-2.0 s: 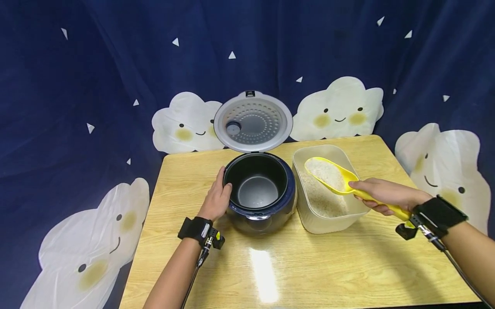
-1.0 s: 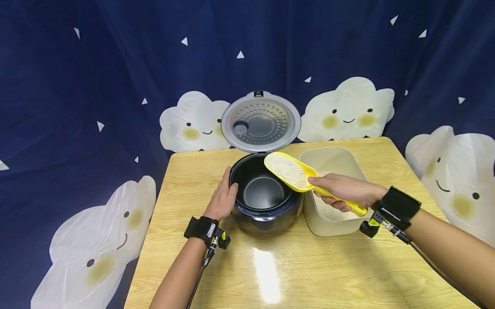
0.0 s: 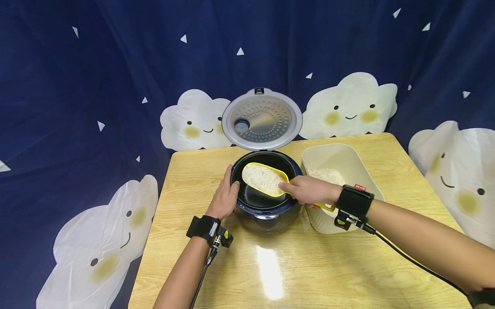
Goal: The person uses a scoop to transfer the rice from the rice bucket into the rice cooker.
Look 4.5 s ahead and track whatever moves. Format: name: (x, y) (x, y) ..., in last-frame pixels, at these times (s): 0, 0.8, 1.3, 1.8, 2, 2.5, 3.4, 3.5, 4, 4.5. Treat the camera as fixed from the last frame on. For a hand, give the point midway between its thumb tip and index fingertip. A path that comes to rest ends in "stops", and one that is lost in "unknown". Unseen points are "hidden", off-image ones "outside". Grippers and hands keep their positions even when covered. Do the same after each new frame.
yellow plastic scoop: (273, 182) (272, 188) (272, 183) (271, 182) (271, 185) (275, 180) (307, 161) (309, 161) (325, 160) (346, 167)
right hand: (291, 193) (287, 196) (286, 199) (287, 197) (287, 197) (292, 193) (320, 177) (323, 176) (336, 171) (362, 175)

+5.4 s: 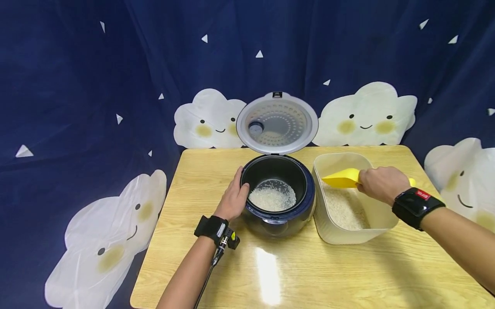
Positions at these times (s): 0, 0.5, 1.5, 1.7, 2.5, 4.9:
yellow plastic scoop: (348, 178) (347, 174) (345, 181) (346, 183) (351, 193) (357, 210)
right hand: (366, 186) (366, 180) (361, 189) (362, 190) (366, 200) (368, 216)

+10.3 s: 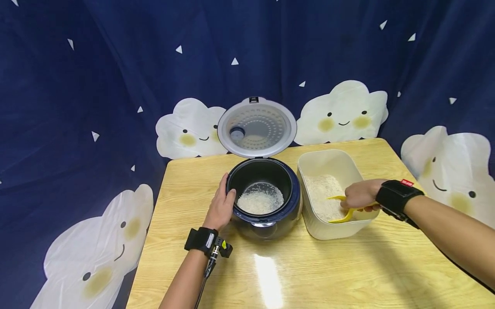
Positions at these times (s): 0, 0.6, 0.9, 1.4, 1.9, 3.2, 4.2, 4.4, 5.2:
yellow plastic scoop: (342, 206) (344, 207) (347, 206) (348, 202) (351, 202) (352, 194) (308, 186) (299, 182) (280, 179)
right hand: (352, 211) (357, 212) (363, 212) (366, 210) (369, 210) (372, 206) (330, 197) (319, 192) (298, 188)

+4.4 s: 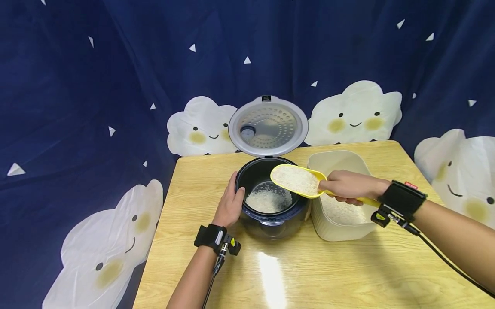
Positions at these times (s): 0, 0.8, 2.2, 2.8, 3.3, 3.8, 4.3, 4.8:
yellow plastic scoop: (309, 183) (290, 179) (284, 177) (284, 175) (285, 171) (286, 165) (286, 160) (288, 157)
right hand: (329, 193) (308, 188) (301, 181) (300, 182) (303, 180) (304, 175) (304, 170) (305, 165)

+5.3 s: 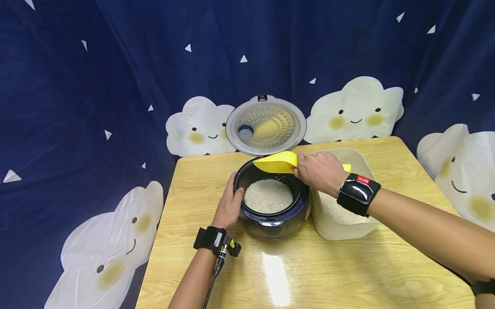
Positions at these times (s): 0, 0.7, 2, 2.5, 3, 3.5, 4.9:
yellow plastic scoop: (285, 161) (285, 167) (299, 168) (329, 165) (348, 169) (343, 174) (330, 176)
right hand: (303, 168) (302, 174) (314, 181) (344, 180) (364, 183) (358, 185) (345, 181)

